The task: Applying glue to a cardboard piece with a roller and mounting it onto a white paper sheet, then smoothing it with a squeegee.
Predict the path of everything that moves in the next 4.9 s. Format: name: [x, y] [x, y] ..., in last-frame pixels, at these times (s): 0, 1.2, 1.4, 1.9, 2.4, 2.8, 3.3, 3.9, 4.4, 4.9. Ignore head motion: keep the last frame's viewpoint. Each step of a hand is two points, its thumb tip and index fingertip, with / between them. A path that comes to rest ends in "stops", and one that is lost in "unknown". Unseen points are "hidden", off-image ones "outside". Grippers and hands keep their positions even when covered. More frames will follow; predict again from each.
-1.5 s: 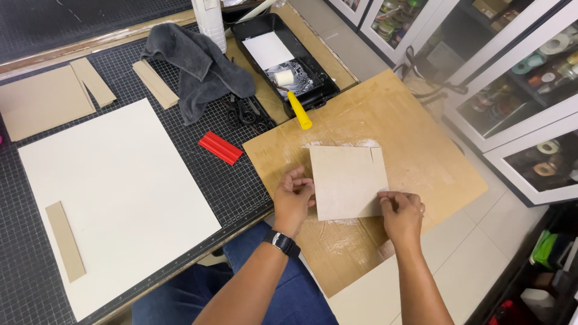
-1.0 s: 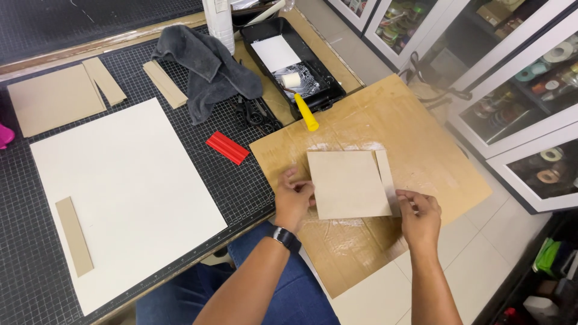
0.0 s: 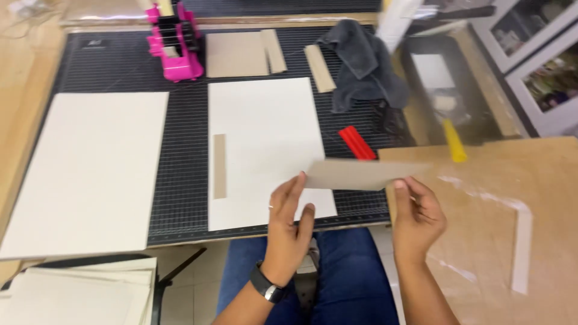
square brown cardboard piece: [363, 174] [347, 97] [338, 119] [271, 152] [260, 160] stops
left hand: [308, 206]/[303, 175] [271, 297]/[292, 288] [231, 193]/[234, 170] [229, 178]/[226, 159] [223, 171]/[225, 162] [223, 173]/[225, 164] [224, 176]/[227, 165] [223, 181]/[226, 165] [223, 170]/[228, 164] [222, 187]/[223, 150]
right hand: [401, 184]/[406, 180] [379, 127]/[389, 123] [377, 133]/[388, 129] [311, 159]/[314, 150] [291, 161]/[293, 152] [290, 158]/[293, 151] [291, 160]/[293, 153] [292, 164]/[295, 152] [290, 165]/[293, 155] [281, 171]/[293, 157]

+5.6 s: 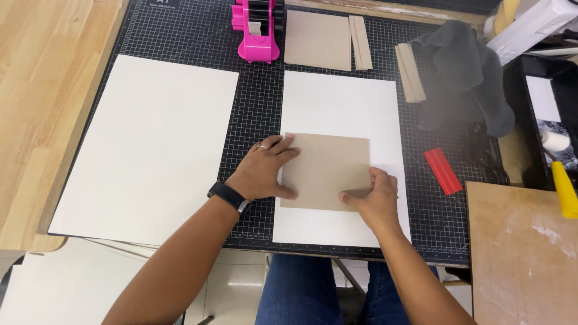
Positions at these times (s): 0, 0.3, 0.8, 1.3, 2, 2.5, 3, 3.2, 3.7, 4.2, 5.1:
narrow cardboard strip: hidden hidden hidden hidden outside outside outside [576, 315] outside [439, 206] [377, 173]
left hand: [295, 196]/[297, 153] [293, 196]/[297, 152] [293, 197]/[295, 154] [295, 200]/[300, 146] [344, 140]/[344, 128] outside outside [565, 299]/[556, 295] [573, 293]/[568, 281] [403, 186]/[400, 168] [360, 162]/[366, 150]
right hand: [343, 196]/[372, 172] [348, 194]/[371, 174] [340, 202]/[370, 173] [364, 208]/[368, 191] [540, 287]/[551, 295] outside outside outside [542, 309]/[556, 293] [417, 216]/[427, 205] [371, 183]/[375, 173]

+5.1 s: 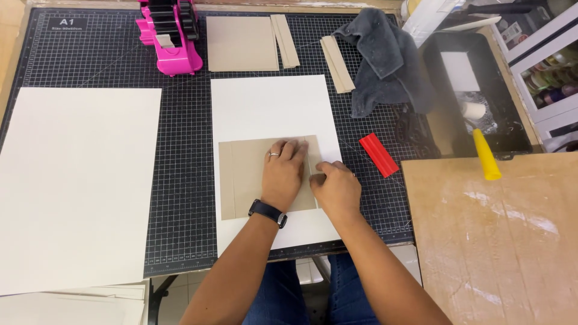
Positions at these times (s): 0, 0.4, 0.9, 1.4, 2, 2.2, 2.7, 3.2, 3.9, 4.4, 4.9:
left hand: [301, 160]/[305, 147] [301, 159]/[305, 147] [304, 161]/[306, 147] [311, 163]/[305, 145] [313, 179]/[307, 149] [312, 178]/[311, 150] [319, 193]/[312, 152] [317, 191]/[314, 160] [256, 180]/[245, 150] [257, 178]/[245, 146] [261, 179]/[243, 145]
right hand: [314, 179]/[318, 169] [314, 178]/[317, 168] [312, 180]/[316, 169] [312, 183]/[315, 170] [321, 178]/[317, 166] [325, 173]/[324, 159] [324, 177]/[321, 160] [317, 151]/[303, 144] [302, 156]/[305, 141] [291, 159]/[305, 139] [285, 165]/[305, 138]

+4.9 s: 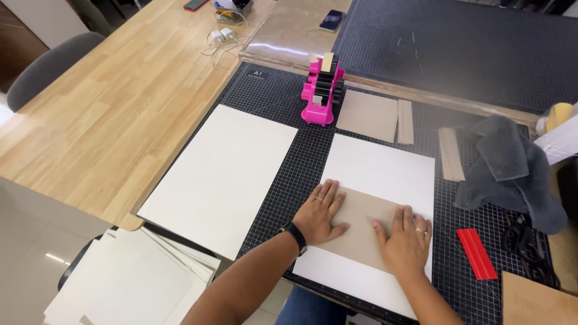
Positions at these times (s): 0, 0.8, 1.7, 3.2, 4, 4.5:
square brown cardboard piece: [363, 227] [361, 226] [331, 320] hidden hidden hidden
white paper sheet: [372, 213] [372, 213] [336, 289] [374, 223] stops
red plastic squeegee: [477, 255] [477, 255] [477, 255] [372, 184] [337, 180] [336, 180]
left hand: [349, 227]/[344, 192] [352, 224]/[329, 192] [304, 294]/[304, 282] [340, 225]/[334, 198] [319, 224]/[319, 201] [307, 226]/[308, 205]
right hand: [375, 224]/[401, 208] [367, 239]/[388, 213] [419, 265]/[432, 252] [378, 192]/[372, 184] [343, 188]/[339, 181] [343, 189]/[339, 180]

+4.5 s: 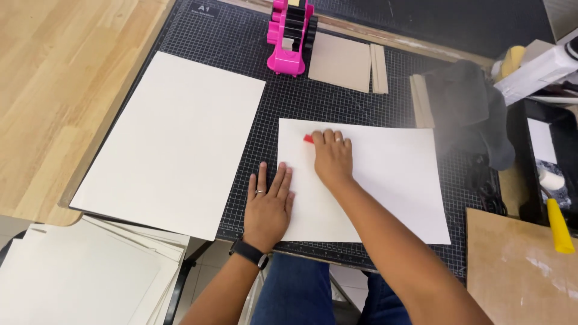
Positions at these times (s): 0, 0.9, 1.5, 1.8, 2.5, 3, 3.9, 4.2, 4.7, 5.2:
red plastic squeegee: [314, 139] [356, 239] [365, 177] [361, 133] [393, 225] [385, 196] [376, 237] [361, 155] [351, 142] [329, 163]
left hand: [292, 194]/[289, 170] [299, 197]/[290, 171] [343, 199]/[335, 173] [343, 199]/[336, 172] [360, 192]/[349, 164] [360, 192]/[349, 164] [354, 198]/[348, 168] [348, 203]/[339, 173] [323, 190]/[310, 161] [302, 183]/[294, 158]
right hand: [322, 148]/[316, 139] [361, 244]/[354, 237] [370, 184]/[364, 177] [365, 141]/[362, 133] [385, 222]/[390, 227] [377, 192]/[385, 201] [382, 245]/[369, 231] [364, 161]/[361, 151] [354, 148]/[351, 140] [333, 170]/[330, 164]

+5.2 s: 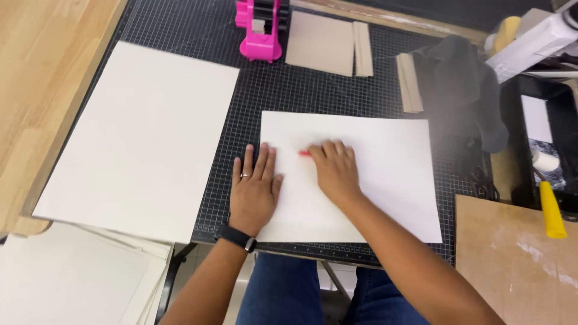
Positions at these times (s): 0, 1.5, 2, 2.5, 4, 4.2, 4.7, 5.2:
red plastic squeegee: [309, 153] [330, 130] [342, 153] [353, 211] [303, 202] [293, 239] [292, 231] [288, 247]
right hand: [315, 160]/[312, 154] [338, 136]/[334, 128] [348, 159]/[347, 153] [361, 217]/[357, 213] [313, 209]/[305, 203] [292, 241]/[296, 235] [301, 234]/[294, 227] [298, 249]/[290, 242]

